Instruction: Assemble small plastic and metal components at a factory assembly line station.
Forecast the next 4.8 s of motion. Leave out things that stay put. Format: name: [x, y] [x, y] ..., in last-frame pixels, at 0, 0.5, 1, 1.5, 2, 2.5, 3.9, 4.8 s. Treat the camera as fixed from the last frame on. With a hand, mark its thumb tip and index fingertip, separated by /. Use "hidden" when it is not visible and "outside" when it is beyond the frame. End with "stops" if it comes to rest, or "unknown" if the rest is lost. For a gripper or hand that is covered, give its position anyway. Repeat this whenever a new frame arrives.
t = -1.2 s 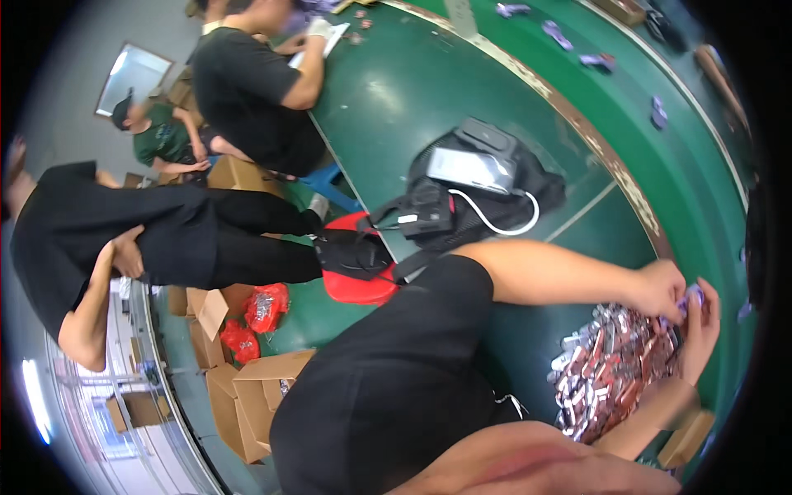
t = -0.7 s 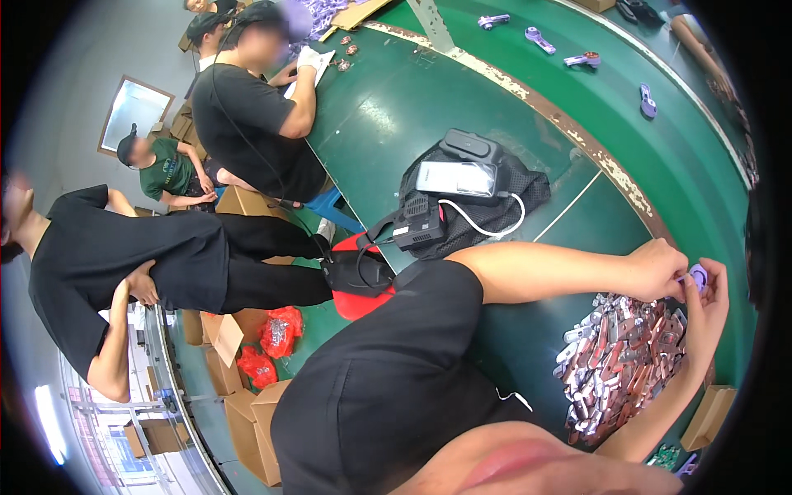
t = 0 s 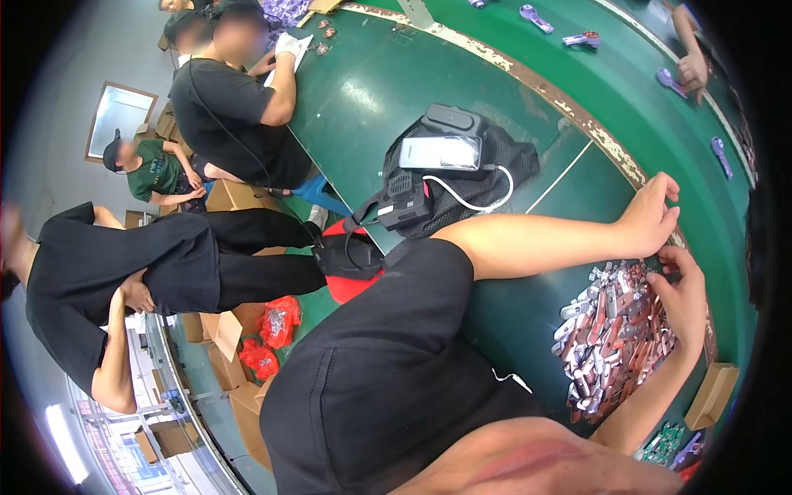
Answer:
small shiny metal piece: hidden hidden hidden [653, 306] [688, 244] [675, 199] [681, 219] [680, 240]
left hand: [672, 212]/[670, 190] [674, 193]/[674, 195] [676, 208]/[676, 211] [679, 218]/[677, 220] [683, 248]/[683, 236] [678, 203]/[678, 195] [677, 216]/[679, 209] [674, 234]/[681, 226]
right hand: [657, 279]/[664, 256] [663, 274]/[664, 269] [675, 289]/[679, 288] [658, 301]/[669, 299] [690, 240]/[690, 246] [674, 243]/[677, 238] [684, 240]/[685, 229] [685, 242]/[693, 231]

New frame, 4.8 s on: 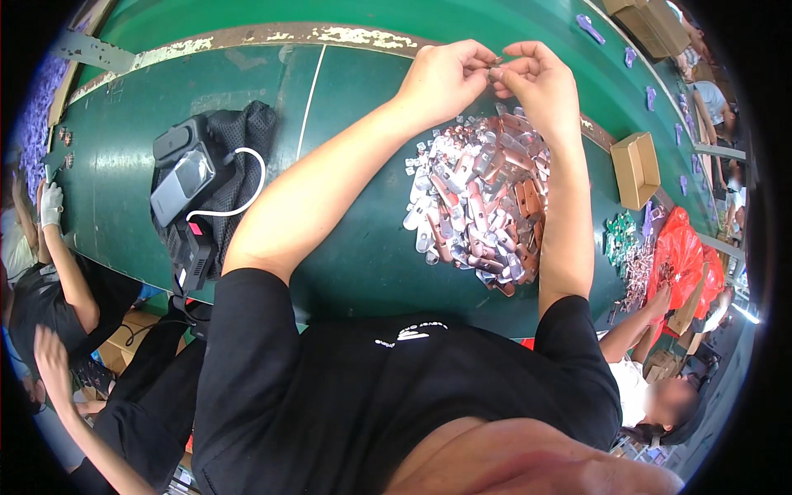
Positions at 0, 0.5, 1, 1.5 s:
left hand: [483, 69]/[488, 57] [501, 67]/[497, 68] [490, 63]/[488, 61] [484, 54]/[490, 48]
right hand: [501, 68]/[506, 53] [505, 69]/[519, 57] [521, 54]/[527, 51] outside

